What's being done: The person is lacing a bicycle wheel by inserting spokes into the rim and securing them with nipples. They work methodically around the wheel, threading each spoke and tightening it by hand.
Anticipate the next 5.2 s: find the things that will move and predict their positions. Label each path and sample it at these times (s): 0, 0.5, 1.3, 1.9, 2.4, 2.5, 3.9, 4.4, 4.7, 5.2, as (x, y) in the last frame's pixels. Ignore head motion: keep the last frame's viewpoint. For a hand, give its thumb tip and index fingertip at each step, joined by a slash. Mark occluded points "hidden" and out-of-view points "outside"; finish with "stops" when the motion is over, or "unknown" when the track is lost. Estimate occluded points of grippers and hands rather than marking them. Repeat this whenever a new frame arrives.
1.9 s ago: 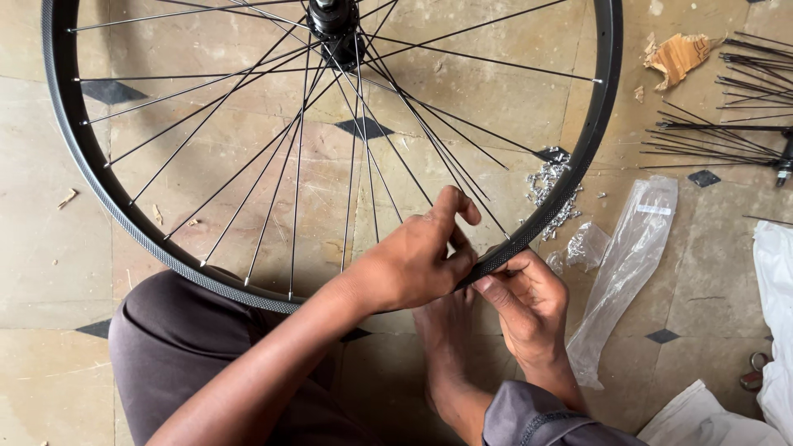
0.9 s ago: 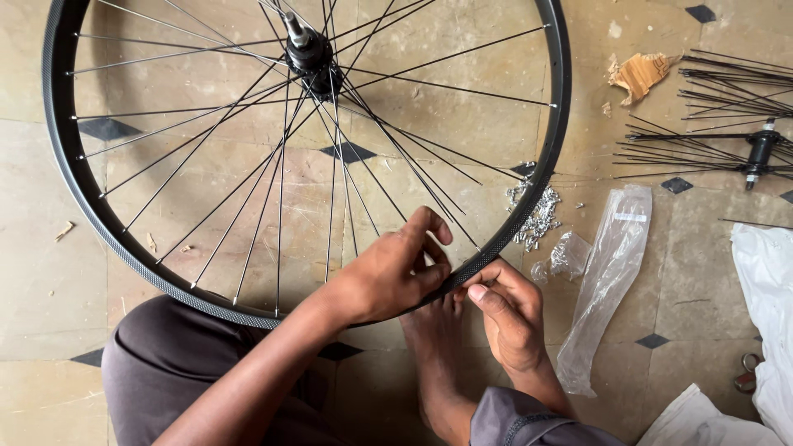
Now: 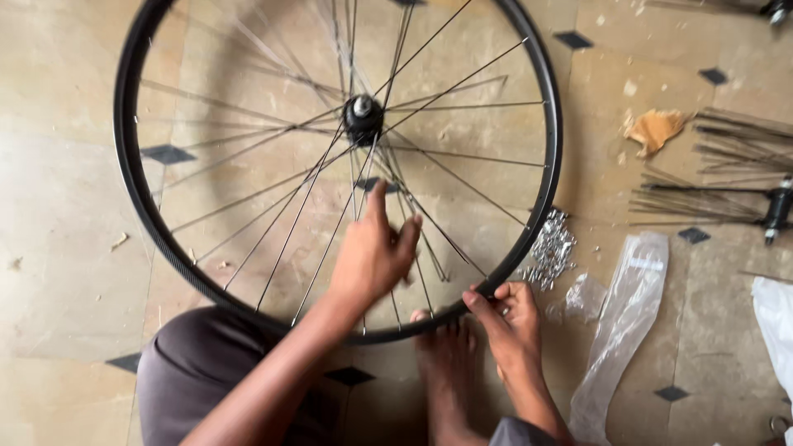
black spoked bicycle wheel: (356, 119) (362, 128) (361, 130) (362, 130) (361, 132) (361, 132) (364, 133) (358, 132) (361, 131) (367, 132)
left hand: (421, 220)/(383, 183) (419, 204)/(421, 193) (411, 201)/(425, 201) (420, 202)/(435, 197) (402, 187)/(422, 201) (401, 191)/(418, 196) (427, 185)/(423, 193) (432, 198)/(431, 201) (434, 238)/(432, 202) (444, 292)/(452, 288)
right hand: (470, 298)/(494, 293) (475, 288)/(488, 278) (436, 226)/(429, 257) (451, 227)/(453, 256) (530, 230)/(528, 219) (485, 247)/(484, 220) (491, 151)/(492, 138) (493, 207)/(489, 207) (528, 278)/(536, 265) (537, 288)/(539, 278)

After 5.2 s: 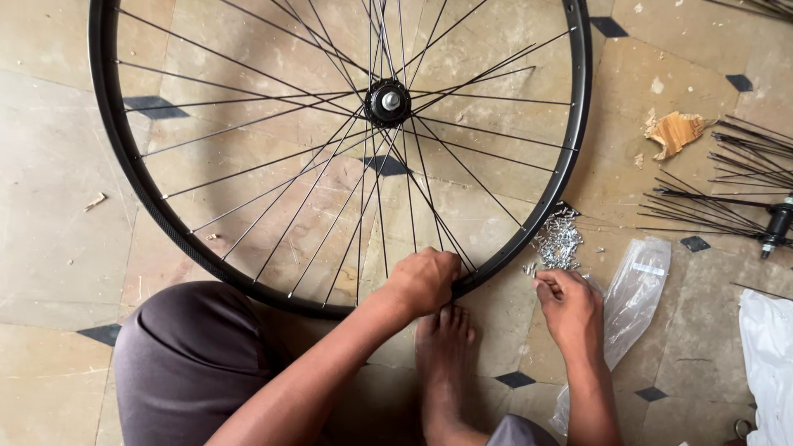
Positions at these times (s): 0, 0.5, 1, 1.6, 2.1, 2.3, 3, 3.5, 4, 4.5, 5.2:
black spoked bicycle wheel: (378, 103) (375, 102) (373, 100) (373, 93) (375, 95) (376, 97) (370, 95) (368, 93) (366, 95) (365, 93) (369, 86)
small silver spoke nipple: (537, 281) (484, 307) (466, 301) hidden hidden hidden hidden hidden hidden hidden hidden
left hand: (445, 280)/(453, 276) (450, 280)/(454, 280) (467, 279)/(465, 277) (465, 281)/(475, 269) (464, 286)/(478, 270) (465, 276)/(478, 272) (467, 285)/(475, 274) (476, 289)/(477, 273) (473, 286)/(470, 257) (475, 287)/(472, 263) (489, 293)/(498, 262)
right hand: (539, 282)/(541, 273) (487, 311)/(486, 298) (474, 302)/(474, 291) (477, 308)/(477, 298) (477, 307)/(484, 294) (476, 308)/(482, 295) (481, 301)/(486, 295) (480, 304)/(486, 292) (478, 303)/(481, 294) (477, 305)/(482, 295) (489, 310)/(496, 296)

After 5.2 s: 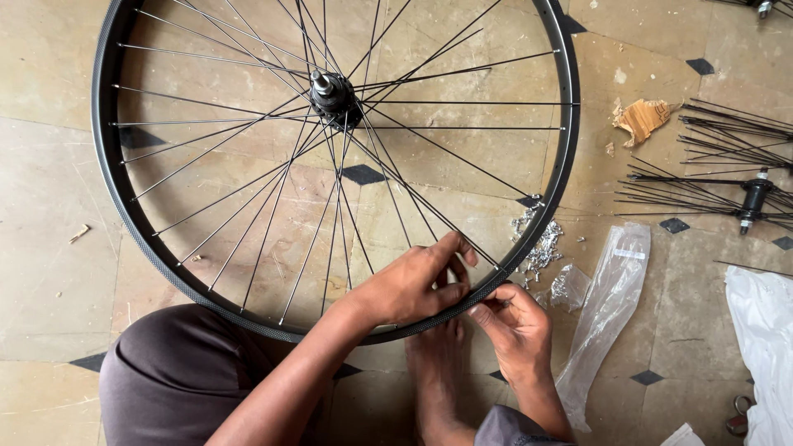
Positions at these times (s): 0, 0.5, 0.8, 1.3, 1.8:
left hand: (466, 290)/(473, 259) (465, 284)/(466, 256) (443, 292)/(452, 275) (450, 265)/(416, 261) (460, 282)/(473, 263)
right hand: (474, 307)/(479, 293) (469, 305)/(475, 295) (469, 315)/(465, 309) (507, 268)/(510, 264) (511, 272)/(509, 259)

